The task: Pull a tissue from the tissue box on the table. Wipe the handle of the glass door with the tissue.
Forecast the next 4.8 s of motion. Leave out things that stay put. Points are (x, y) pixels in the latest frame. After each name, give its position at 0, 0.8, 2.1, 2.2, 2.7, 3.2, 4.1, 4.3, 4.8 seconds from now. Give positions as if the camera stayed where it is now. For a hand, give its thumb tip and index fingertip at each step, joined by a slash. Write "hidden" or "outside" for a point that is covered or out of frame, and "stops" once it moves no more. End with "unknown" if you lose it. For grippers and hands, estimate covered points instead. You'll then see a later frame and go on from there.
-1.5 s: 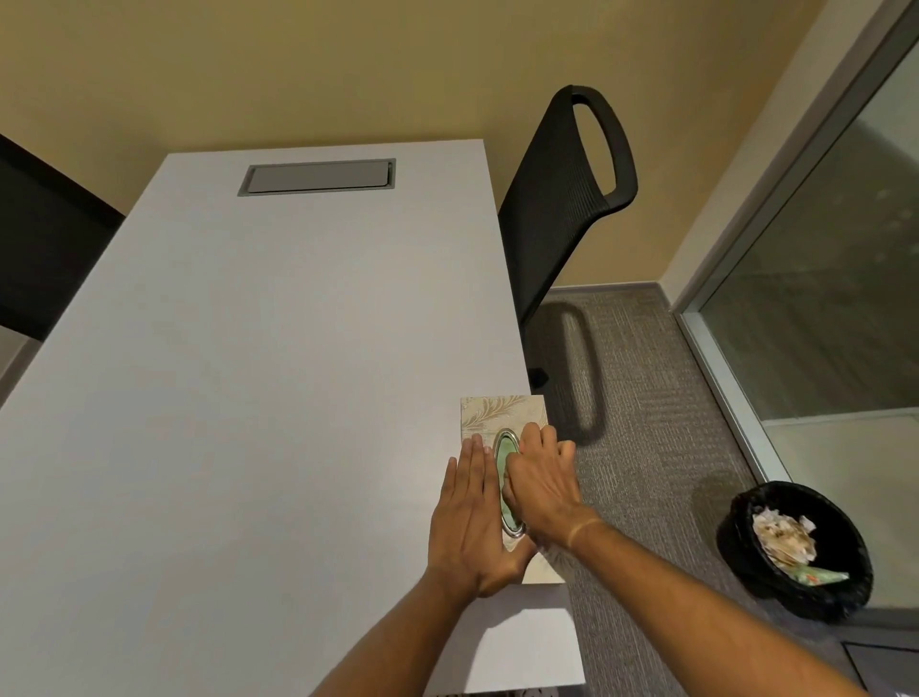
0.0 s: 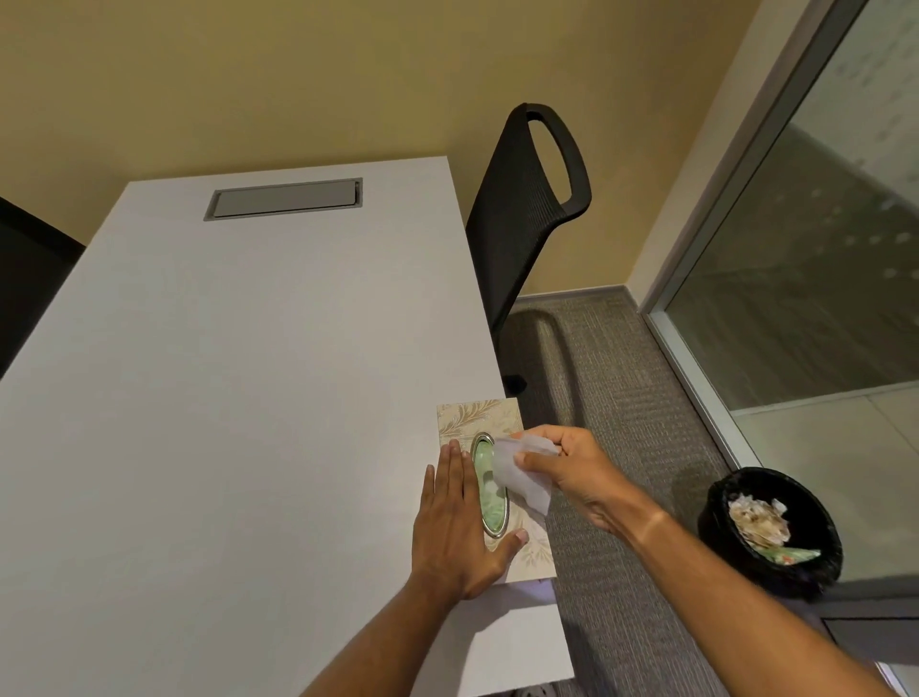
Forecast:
white paper tissue: (523, 469) (564, 443) hidden hidden hidden hidden outside outside outside
left hand: (525, 526)/(472, 456) (555, 497)/(518, 408) outside outside outside outside outside outside outside
right hand: (514, 458)/(511, 446) (572, 444)/(561, 432) unknown

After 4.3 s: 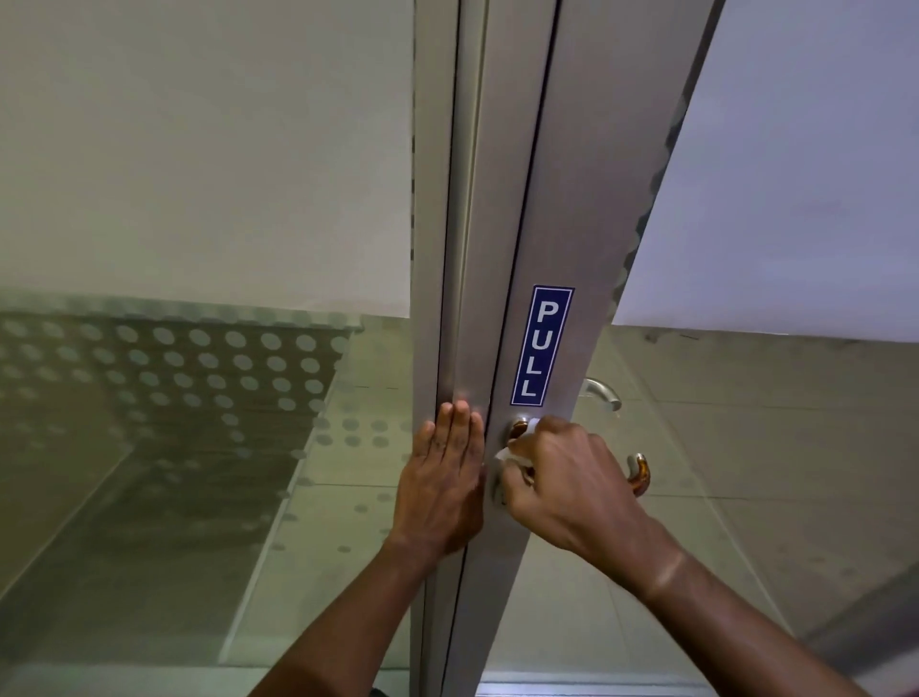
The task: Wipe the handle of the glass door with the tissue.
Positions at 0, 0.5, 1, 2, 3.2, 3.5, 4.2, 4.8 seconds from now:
white paper tissue: (517, 444) (526, 438) (527, 454) (632, 463) (630, 473) (522, 512) (499, 472) (493, 455)
left hand: (484, 462)/(467, 403) (480, 442)/(462, 397) (482, 444)/(466, 400) (480, 443)/(470, 399) (480, 445)/(465, 399) stops
right hand: (500, 457)/(514, 476) (505, 451)/(508, 446) (532, 507)/(533, 475) (697, 498)/(635, 475) (638, 493)/(616, 477) (524, 528)/(510, 490) (499, 464)/(507, 466) (497, 448)/(504, 445)

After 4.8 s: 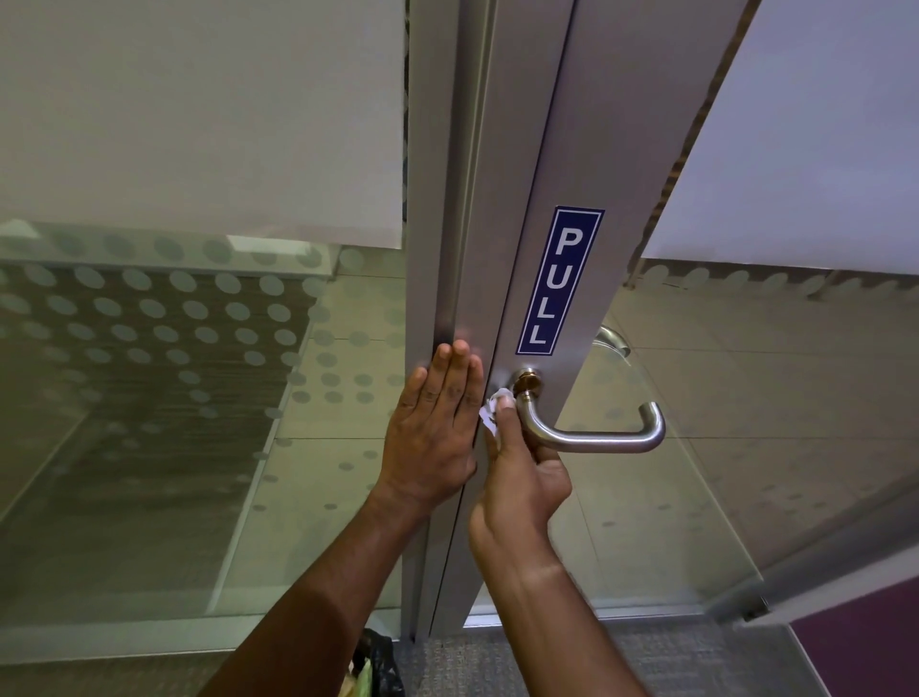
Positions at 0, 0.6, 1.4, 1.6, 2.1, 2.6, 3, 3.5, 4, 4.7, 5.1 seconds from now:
white paper tissue: (495, 410) (612, 393) (551, 388) (538, 387) (511, 384) (533, 386) (542, 394) (584, 392) (571, 404) (502, 404) hidden
right hand: (501, 403)/(506, 399) (597, 396)/(607, 346) (542, 429)/(520, 387) (553, 435)/(518, 384) (543, 415)/(509, 358) (537, 394)/(546, 397) (543, 401)/(545, 409) (582, 384)/(563, 377) (564, 407)/(558, 388) (500, 429)/(517, 410) (503, 417)/(519, 404)

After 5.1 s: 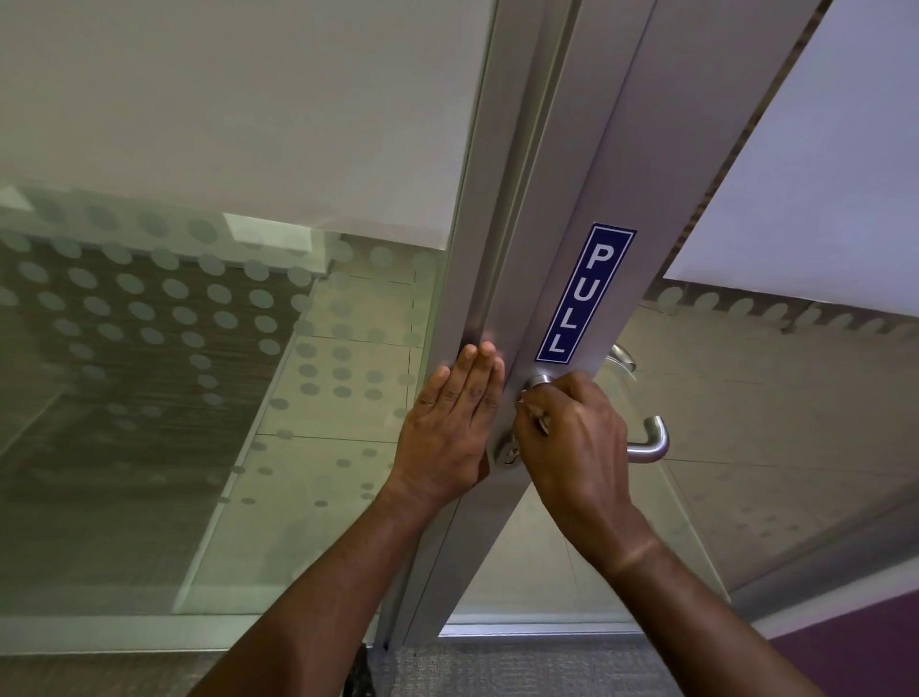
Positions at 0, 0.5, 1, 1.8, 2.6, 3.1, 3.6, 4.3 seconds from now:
right hand: (517, 420)/(533, 409) (504, 438)/(503, 396) (528, 459)/(525, 446) (552, 392)/(556, 391) (552, 411)/(553, 405) (539, 404)/(535, 393) (506, 448)/(521, 421) (544, 423)/(550, 410)

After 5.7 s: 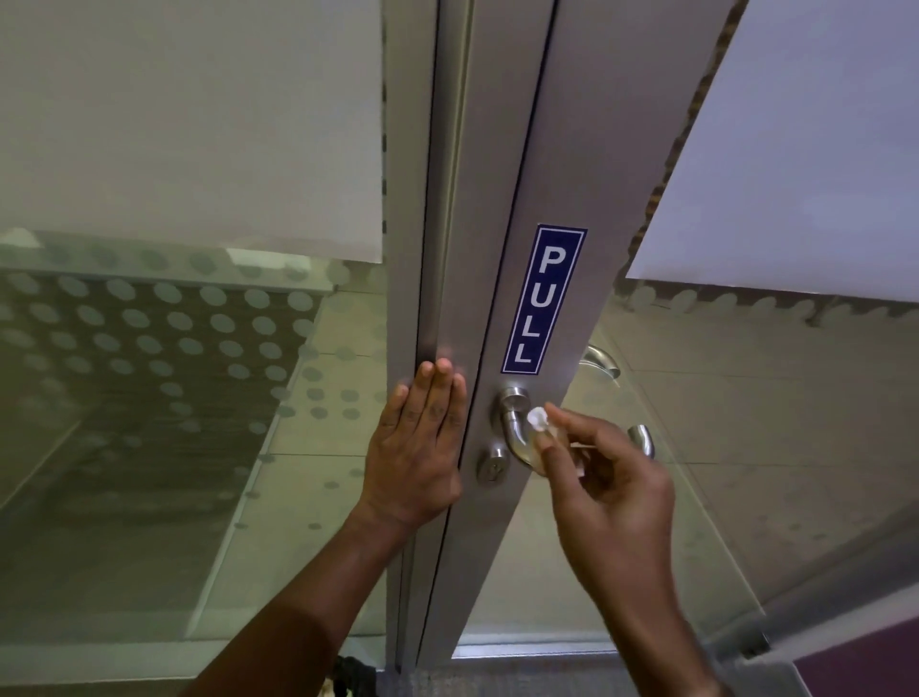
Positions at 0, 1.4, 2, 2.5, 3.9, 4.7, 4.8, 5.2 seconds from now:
white paper tissue: (540, 421) (558, 408) (557, 418) (539, 408) (529, 420) (522, 415) (500, 418) (482, 465)
right hand: (541, 439)/(539, 407) (558, 406)/(555, 413) (550, 420)/(541, 403) (535, 419)/(531, 397) (563, 427)/(545, 410) (504, 423)/(517, 394) (497, 424)/(500, 402) (487, 468)/(484, 462)

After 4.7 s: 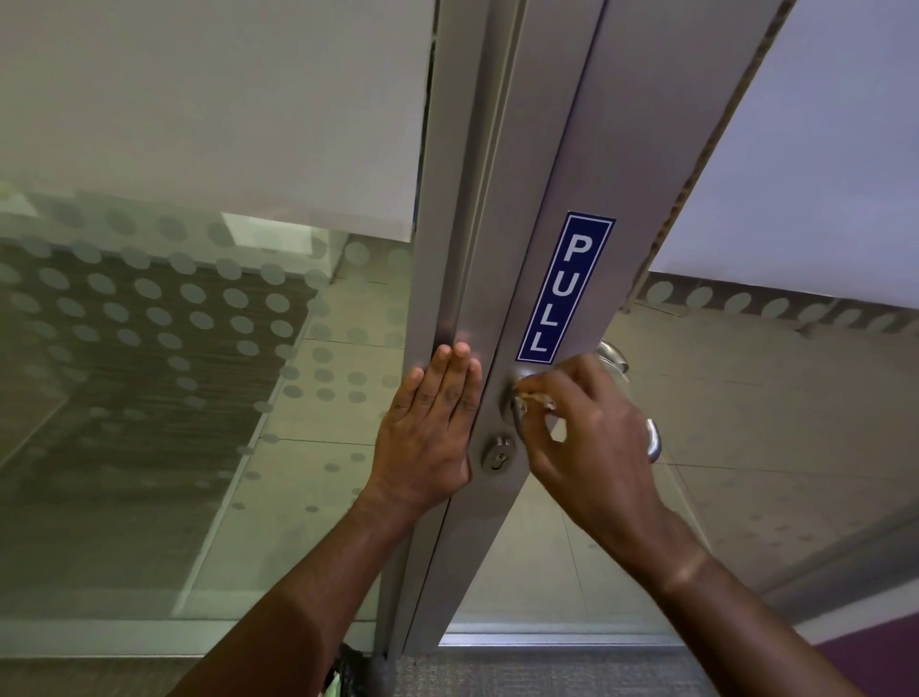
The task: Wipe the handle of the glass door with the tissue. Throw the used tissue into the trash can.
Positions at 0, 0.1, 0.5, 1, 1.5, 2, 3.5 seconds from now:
white paper tissue: (536, 402) (513, 404) (493, 451) (557, 405) (546, 417) (486, 389) (424, 572)
left hand: (459, 417)/(476, 352) (460, 419)/(474, 353) (463, 417)/(475, 354) (461, 414)/(474, 353) (460, 413)/(475, 353) (466, 419)/(477, 352) (369, 570)/(335, 504)
right hand: (518, 410)/(531, 382) (510, 410)/(514, 389) (498, 454)/(495, 448) (554, 411)/(553, 383) (543, 413)/(537, 402) (489, 432)/(504, 405) (429, 567)/(423, 555)

